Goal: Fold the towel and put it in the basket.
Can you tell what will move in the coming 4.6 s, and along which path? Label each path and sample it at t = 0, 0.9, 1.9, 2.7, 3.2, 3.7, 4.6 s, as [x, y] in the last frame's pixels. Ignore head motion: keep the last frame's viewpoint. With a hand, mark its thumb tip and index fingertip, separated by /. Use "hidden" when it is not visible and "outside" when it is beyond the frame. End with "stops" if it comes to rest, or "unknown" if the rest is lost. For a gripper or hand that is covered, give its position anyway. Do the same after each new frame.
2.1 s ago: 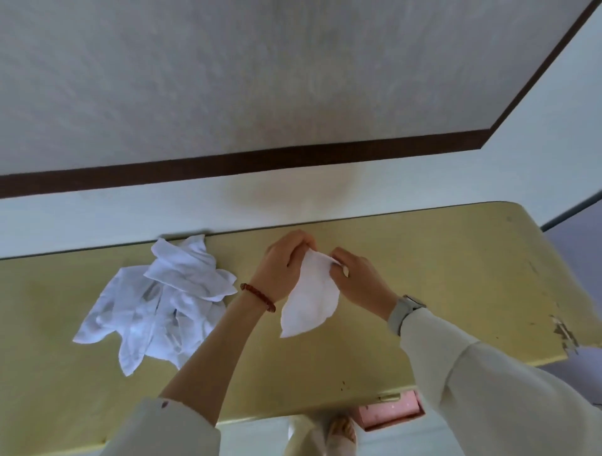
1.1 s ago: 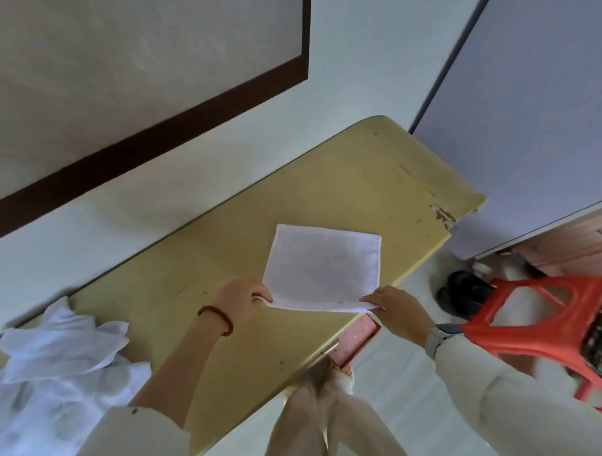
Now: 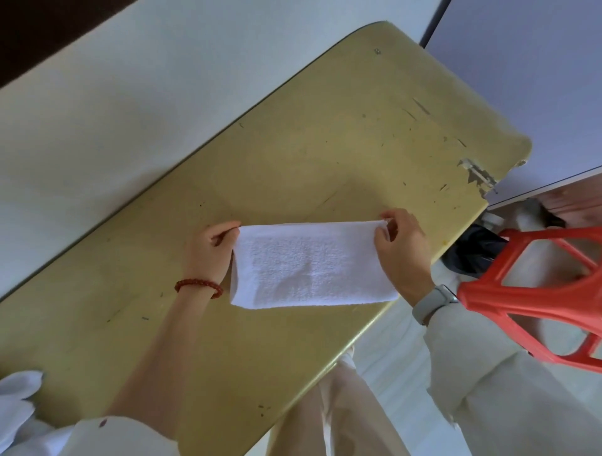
small white towel: [312, 265] [308, 265] [308, 263] [317, 264] [316, 264] [321, 265] [277, 262]
left hand: [233, 228]/[240, 220] [282, 269]/[272, 239] [245, 222]/[252, 225] [286, 266]/[278, 234] [287, 267]/[277, 234] [282, 268]/[275, 236] [232, 292]/[233, 268]
right hand: [383, 225]/[381, 213] [313, 223]/[314, 229] [312, 245]/[311, 230] [354, 252]/[359, 230] [394, 255]/[400, 267] [385, 240]/[390, 233] [239, 265]/[245, 251]

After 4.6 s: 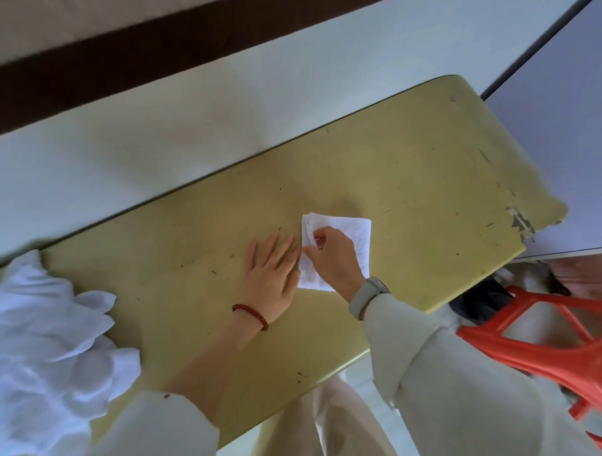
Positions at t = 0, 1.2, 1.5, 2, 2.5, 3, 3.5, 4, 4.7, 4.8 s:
small white towel: [339, 252] [331, 251] [330, 254] [326, 259] [326, 302] outside hidden hidden hidden hidden
left hand: [294, 268]/[295, 249] [291, 275]/[298, 249] [292, 274]/[298, 248] [286, 266]/[294, 240] [275, 297]/[302, 288] outside unknown
right hand: [306, 246]/[310, 237] [318, 254]/[312, 237] [337, 219]/[337, 215] [332, 230]/[333, 228] [364, 295]/[365, 290] outside unknown

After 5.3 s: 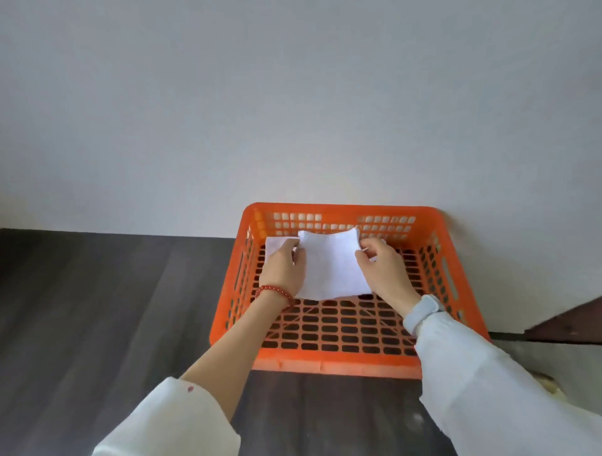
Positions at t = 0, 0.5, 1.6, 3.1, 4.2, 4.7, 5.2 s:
small white towel: [331, 265] [362, 262] [367, 265] hidden hidden hidden hidden
left hand: [298, 244]/[298, 236] [337, 242]/[336, 242] [343, 254]/[339, 230] unknown
right hand: [359, 248]/[354, 245] [385, 249]/[384, 248] [408, 251]/[399, 237] unknown

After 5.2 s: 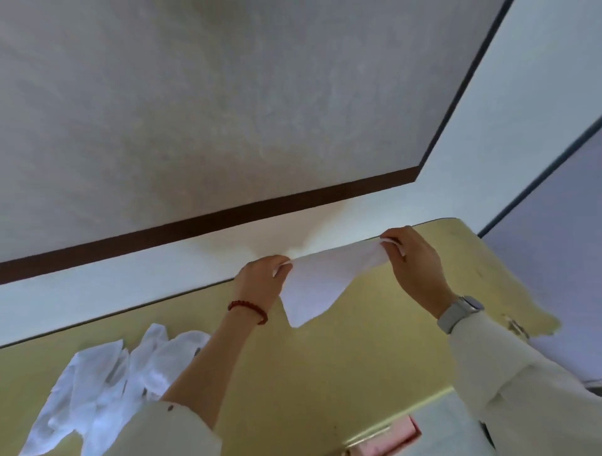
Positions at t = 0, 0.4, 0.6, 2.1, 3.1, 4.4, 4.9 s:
small white towel with logo: [325, 277] [479, 235] [451, 270] [373, 332] [368, 330] [375, 332] [370, 324]
left hand: [287, 258]/[289, 255] [377, 201]/[379, 196] [356, 265]/[363, 264] [322, 301]/[317, 294] [335, 305]/[339, 308] [354, 337]/[354, 322] [357, 334]/[354, 326]
right hand: [388, 240]/[381, 238] [525, 223]/[515, 214] [498, 294]/[488, 288] [418, 322]/[415, 317] [371, 306]/[366, 311] [416, 332]/[406, 324] [400, 399]/[392, 374]

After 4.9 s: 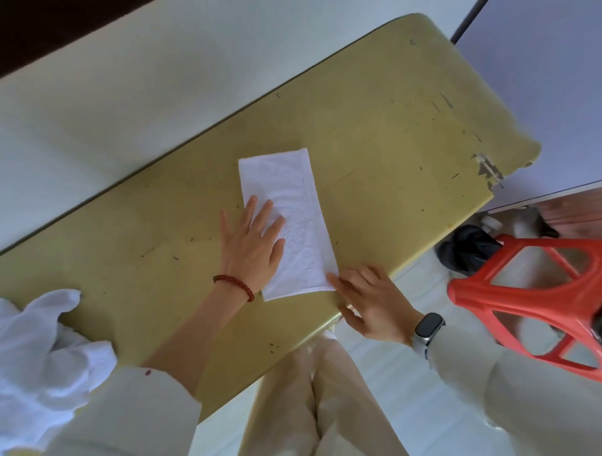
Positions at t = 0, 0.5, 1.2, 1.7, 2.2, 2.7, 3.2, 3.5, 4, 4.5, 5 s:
small white towel with logo: [290, 224] [299, 243] [298, 219] [294, 203] [293, 204] [293, 200] [297, 203] [301, 204] [297, 200] [266, 215] outside
left hand: [278, 237]/[277, 225] [299, 334]/[292, 284] [274, 216]/[273, 224] [256, 169]/[257, 188] [258, 167]/[262, 169] [275, 209]/[281, 193] [285, 215]/[273, 184] [286, 216]/[273, 189] [286, 210]/[275, 176] [237, 205]/[251, 197] outside
right hand: [342, 298]/[331, 272] [354, 300]/[340, 302] [333, 202]/[329, 197] [324, 164]/[322, 165] [325, 172]/[322, 166] [303, 211]/[305, 194] [300, 214]/[309, 192] [331, 197]/[335, 196] [322, 187]/[329, 181] [286, 179]/[275, 172] outside

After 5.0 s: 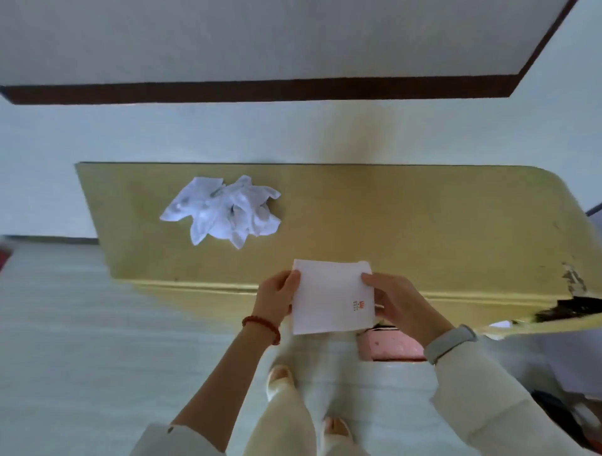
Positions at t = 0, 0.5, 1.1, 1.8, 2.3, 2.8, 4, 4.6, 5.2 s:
small white towel with logo: [332, 296] outside hidden hidden hidden hidden hidden hidden hidden
left hand: [297, 273]/[306, 282] outside unknown
right hand: [359, 278]/[353, 282] outside unknown

